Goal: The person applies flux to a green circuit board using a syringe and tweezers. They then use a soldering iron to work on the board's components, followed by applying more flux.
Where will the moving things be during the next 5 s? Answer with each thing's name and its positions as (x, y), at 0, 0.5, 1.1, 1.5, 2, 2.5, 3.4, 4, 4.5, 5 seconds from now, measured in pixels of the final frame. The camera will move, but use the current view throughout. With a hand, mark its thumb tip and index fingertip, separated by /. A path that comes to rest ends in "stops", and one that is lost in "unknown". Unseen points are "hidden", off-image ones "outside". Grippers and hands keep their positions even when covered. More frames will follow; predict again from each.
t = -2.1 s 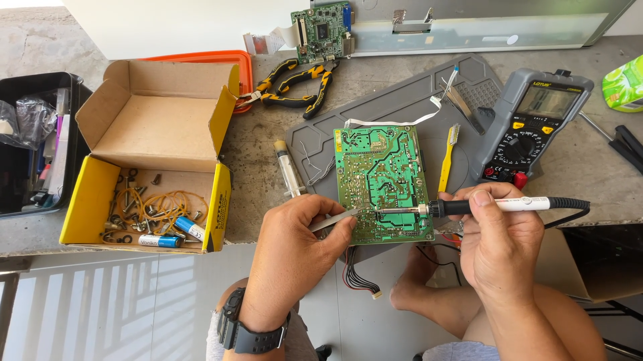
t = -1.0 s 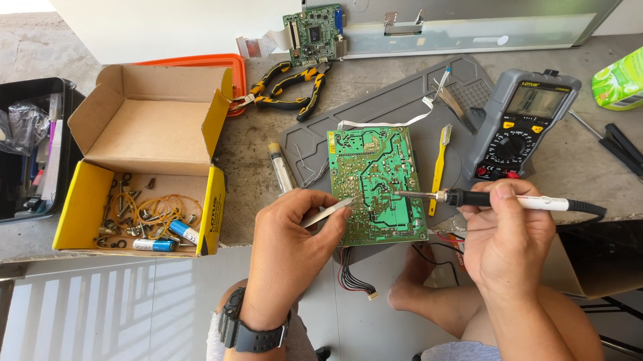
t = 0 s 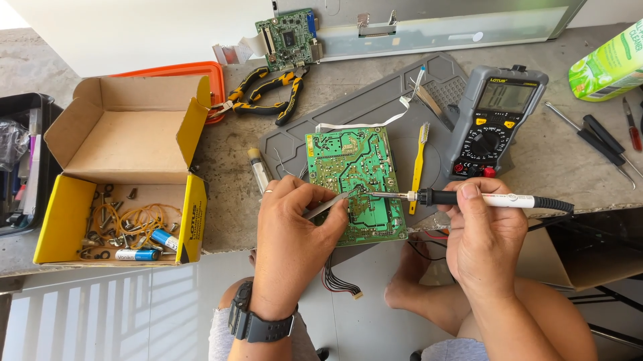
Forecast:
black and white soldering iron: (466, 199) (464, 199) (472, 196) (470, 198) (469, 197) (467, 198) (482, 206) (472, 206) stops
metal tweezers: (328, 205) (316, 204) (334, 203) (334, 202) (320, 200) (327, 201) (281, 194) (291, 197) (311, 194) (318, 193)
left hand: (342, 203)/(336, 204) (336, 200)/(328, 202) (350, 200)/(340, 203) (349, 198)/(339, 202) (336, 196)/(330, 200) (341, 199)/(334, 203) (293, 186)/(287, 186) (308, 188)/(301, 190) (329, 185)/(322, 187) (334, 187)/(330, 188)
right hand: (468, 186)/(462, 191) (464, 186)/(458, 191) (475, 184)/(470, 189) (471, 185)/(468, 189) (471, 185)/(467, 188) (467, 185)/(464, 187) (482, 198)/(476, 197) (473, 200)/(468, 199) (473, 197)/(466, 197) (477, 196)/(469, 195)

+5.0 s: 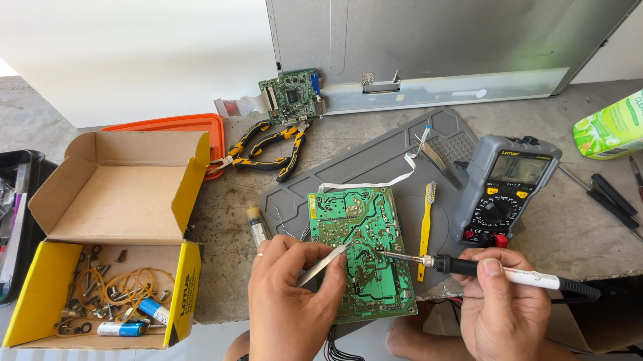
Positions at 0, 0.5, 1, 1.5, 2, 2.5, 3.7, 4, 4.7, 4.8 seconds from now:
black and white soldering iron: (486, 271) (481, 270) (479, 269) (480, 268) (478, 269) (482, 269) (498, 280) (492, 279) (526, 283) (527, 284)
metal tweezers: (323, 264) (333, 268) (330, 267) (335, 268) (336, 268) (326, 265) (346, 277) (346, 278) (288, 237) (269, 233)
left hand: (340, 257)/(335, 257) (350, 262)/(341, 264) (346, 260)/(340, 261) (352, 264)/(343, 266) (354, 262)/(346, 265) (342, 259)/(337, 261) (366, 270)/(358, 272) (365, 272)/(359, 274) (293, 239)/(296, 242) (269, 238)/(277, 236)
right hand: (490, 263)/(481, 261) (484, 263)/(475, 262) (480, 262)/(472, 261) (482, 262)/(474, 260) (480, 262)/(472, 260) (486, 262)/(476, 258) (502, 272)/(492, 271) (495, 272)/(482, 272) (534, 279)/(520, 272) (534, 278)/(517, 272)

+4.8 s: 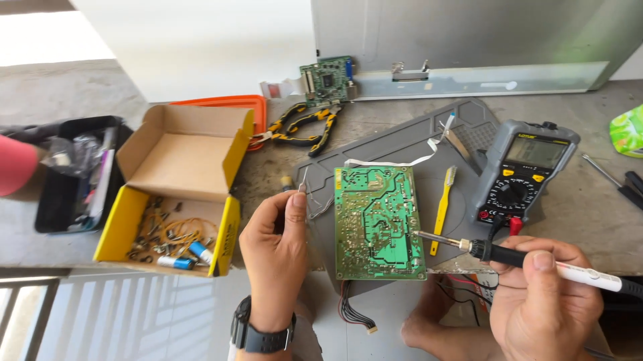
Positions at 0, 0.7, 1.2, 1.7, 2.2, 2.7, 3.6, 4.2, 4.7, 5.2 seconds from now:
black and white soldering iron: (535, 264) outside (585, 206) (603, 227) stops
metal tweezers: (298, 196) (291, 201) (308, 201) (330, 239) (412, 225) (460, 222) (456, 237) (406, 242) (411, 240) (413, 238)
flux syringe with yellowish tip: (287, 189) (287, 189) (287, 189) (287, 189) (287, 189) (312, 212) (333, 237) (321, 243) (325, 242) (327, 240)
left hand: (299, 199)/(305, 200) (283, 193)/(296, 211) (299, 187)/(313, 205) (342, 231)/(346, 234) (309, 216)/(286, 214) (303, 224)/(304, 219) (311, 221)/(322, 238) (301, 224)/(311, 245) (305, 227)/(315, 247) (307, 224)/(317, 244)
right hand: (539, 256)/(526, 253) outside (633, 227)/(568, 204) (462, 291)/(453, 270) (410, 236)/(408, 217) (461, 231)/(461, 214) (447, 249)/(446, 224) (398, 248)/(405, 232) (405, 243)/(407, 231) (408, 241)/(411, 230)

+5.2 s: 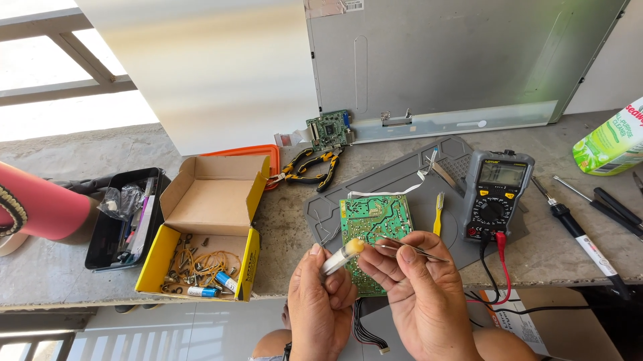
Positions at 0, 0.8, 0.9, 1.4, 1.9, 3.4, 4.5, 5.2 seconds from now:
metal tweezers: (408, 250) (403, 248) (403, 248) (403, 248) (434, 252) (437, 260) (449, 243) (424, 244)
flux syringe with yellowish tip: (337, 260) (332, 260) (333, 260) (332, 260) (302, 232) (320, 227) (334, 242) (344, 250)
left hand: (318, 247)/(328, 264) (315, 247)/(324, 264) (314, 248)/(325, 265) (314, 247)/(325, 264) (273, 238)/(291, 244) (298, 234)/(310, 239) (308, 239)/(322, 248) (320, 245)/(333, 262)
right hand: (404, 252)/(406, 244) (400, 253)/(400, 244) (400, 253)/(401, 243) (400, 253)/(400, 243) (429, 261)/(428, 247) (425, 263)/(439, 259) (450, 249)/(452, 238) (425, 248)/(421, 238)

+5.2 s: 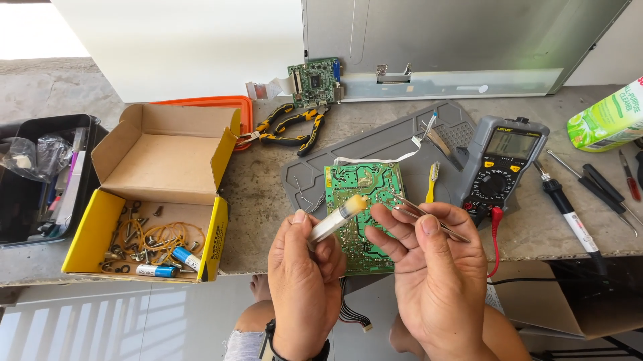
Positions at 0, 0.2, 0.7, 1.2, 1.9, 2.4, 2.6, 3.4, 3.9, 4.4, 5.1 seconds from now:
metal tweezers: (428, 219) (425, 218) (424, 217) (433, 217) (436, 224) (435, 222) (432, 223) (424, 217) (410, 216) stops
flux syringe with yellowish tip: (331, 223) (332, 222) (333, 222) (322, 217) (305, 202) (304, 202) (305, 202) (338, 223) (328, 222) stops
left hand: (302, 216)/(317, 236) (303, 216)/(318, 237) (303, 215)/(318, 237) (291, 211)/(309, 228) (271, 204)/(292, 213) (270, 205)/(290, 213) (270, 205)/(289, 213) (312, 211)/(323, 234) (304, 214)/(315, 238) stops
right hand: (429, 223)/(425, 212) (425, 222)/(422, 212) (425, 221)/(419, 211) (433, 221)/(429, 210) (430, 224)/(431, 219) (428, 224)/(429, 218) (426, 224)/(427, 218) (429, 221)/(421, 209) (413, 216)/(407, 208) stops

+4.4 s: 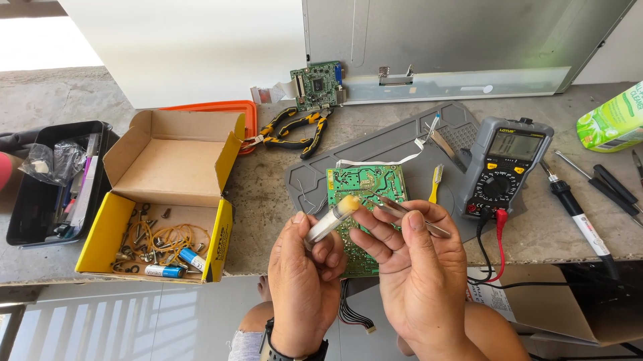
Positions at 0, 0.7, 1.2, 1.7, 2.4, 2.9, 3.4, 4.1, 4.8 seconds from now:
metal tweezers: (411, 217) (412, 217) (411, 217) (431, 215) (410, 217) (413, 217) (432, 214) (435, 222) (433, 221)
flux syringe with yellowish tip: (325, 224) (326, 225) (325, 225) (322, 222) (330, 222) (330, 223) (317, 215) (304, 208) (305, 208)
left hand: (304, 216)/(313, 238) (306, 217)/(315, 236) (302, 215)/(312, 234) (299, 214)/(309, 234) (308, 215)/(316, 238) (306, 215)/(316, 236) (289, 212)/(303, 232) (272, 209)/(290, 220) (272, 209)/(292, 220)
right hand: (414, 217)/(405, 210) (415, 219)/(409, 211) (415, 219)/(409, 211) (433, 218)/(428, 208) (418, 220)/(409, 210) (419, 220)/(411, 210) (436, 222)/(429, 206) (435, 229)/(448, 204) (433, 225)/(446, 202)

